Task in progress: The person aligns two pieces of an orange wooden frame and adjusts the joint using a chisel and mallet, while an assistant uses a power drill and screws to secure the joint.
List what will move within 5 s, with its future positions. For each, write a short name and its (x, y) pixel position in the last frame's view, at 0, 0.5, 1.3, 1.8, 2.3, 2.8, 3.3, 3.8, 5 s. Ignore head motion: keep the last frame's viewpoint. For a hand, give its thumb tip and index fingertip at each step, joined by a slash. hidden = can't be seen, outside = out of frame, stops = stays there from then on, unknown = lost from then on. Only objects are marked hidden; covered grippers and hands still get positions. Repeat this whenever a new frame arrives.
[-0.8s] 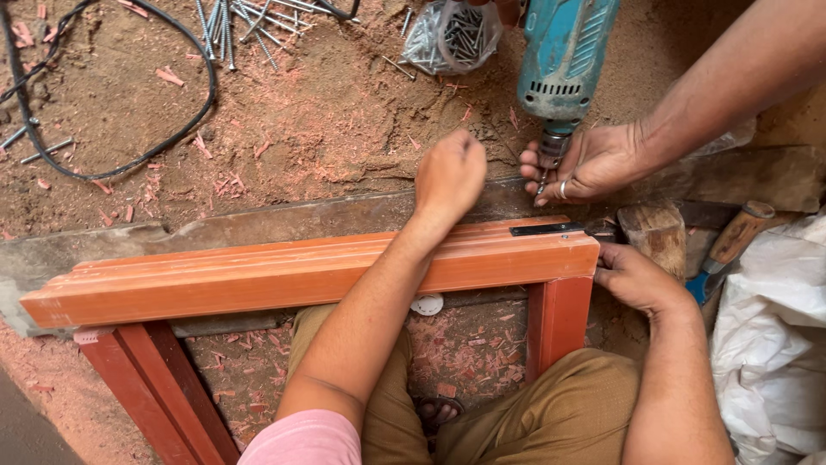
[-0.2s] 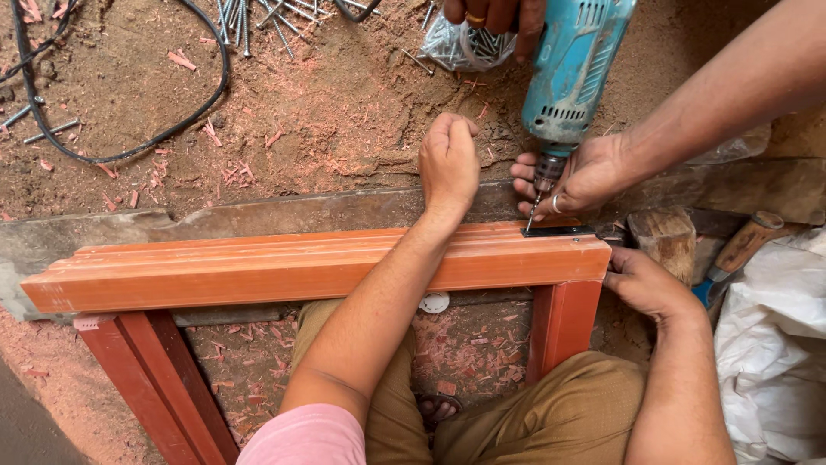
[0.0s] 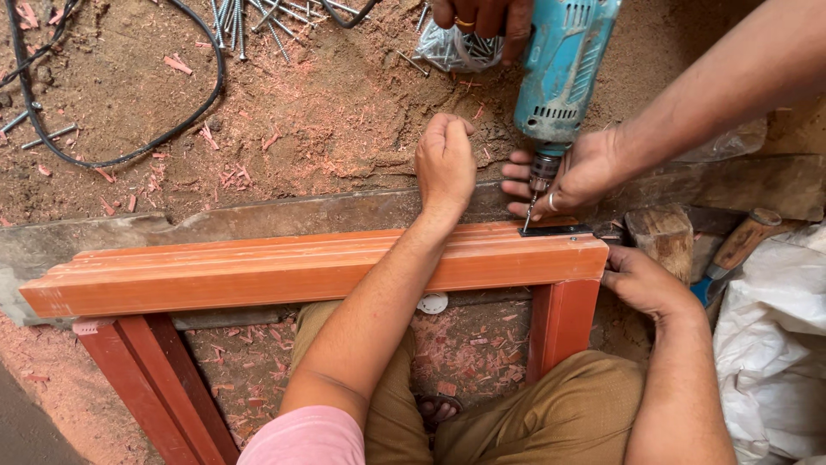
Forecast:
orange wooden frame: (318, 273) (320, 272) (320, 272) (322, 271) (321, 271) (319, 268) (319, 268) (314, 266) (381, 255)
wooden mallet: (662, 239) (662, 239) (662, 239) (662, 239) (662, 239) (662, 239) (662, 239) (662, 239) (727, 267)
left hand: (453, 123)/(468, 131) (445, 117)/(456, 119) (448, 114)/(455, 118) (450, 113)/(454, 116) (440, 110)/(442, 109) (431, 105)/(433, 104) (426, 104)/(427, 105) (426, 104)/(427, 106) (474, 178)/(449, 167)
right hand: (591, 274)/(578, 257) (593, 275)/(581, 256) (593, 277)/(581, 256) (595, 275)/(584, 257) (596, 274)/(581, 254) (593, 271)/(580, 251) (591, 271)/(578, 246) (587, 265)/(575, 244) (628, 239)/(648, 217)

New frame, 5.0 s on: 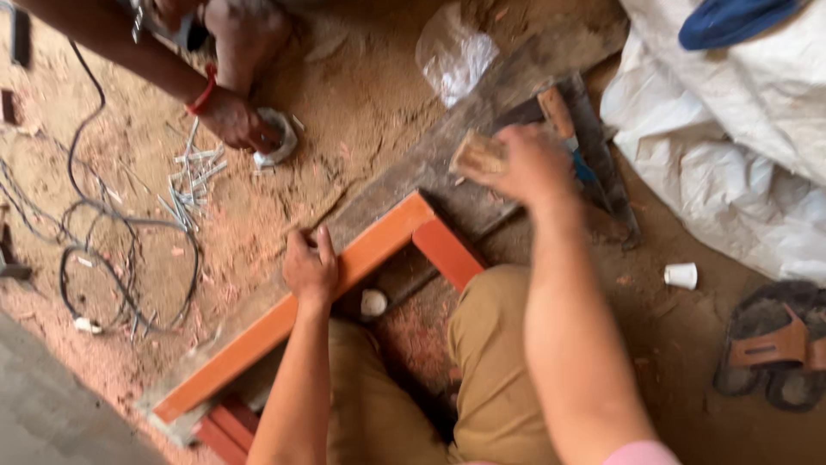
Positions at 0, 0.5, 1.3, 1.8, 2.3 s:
orange wooden frame: (287, 316) (282, 319) (266, 326) (249, 317) (245, 311)
wooden mallet: (483, 159) (537, 205) hidden hidden hidden
wood-handled chisel with blue blade: (568, 136) (568, 136) (568, 136) (546, 124) (548, 118)
left hand: (323, 231)/(310, 235) (322, 227)/(314, 240) (323, 222)/(309, 230) (305, 215)/(295, 224) (303, 207)/(293, 218)
right hand: (485, 187)/(496, 159) (554, 243)/(575, 202) (548, 336)/(588, 292) (546, 152)/(560, 145) (571, 151)/(572, 141)

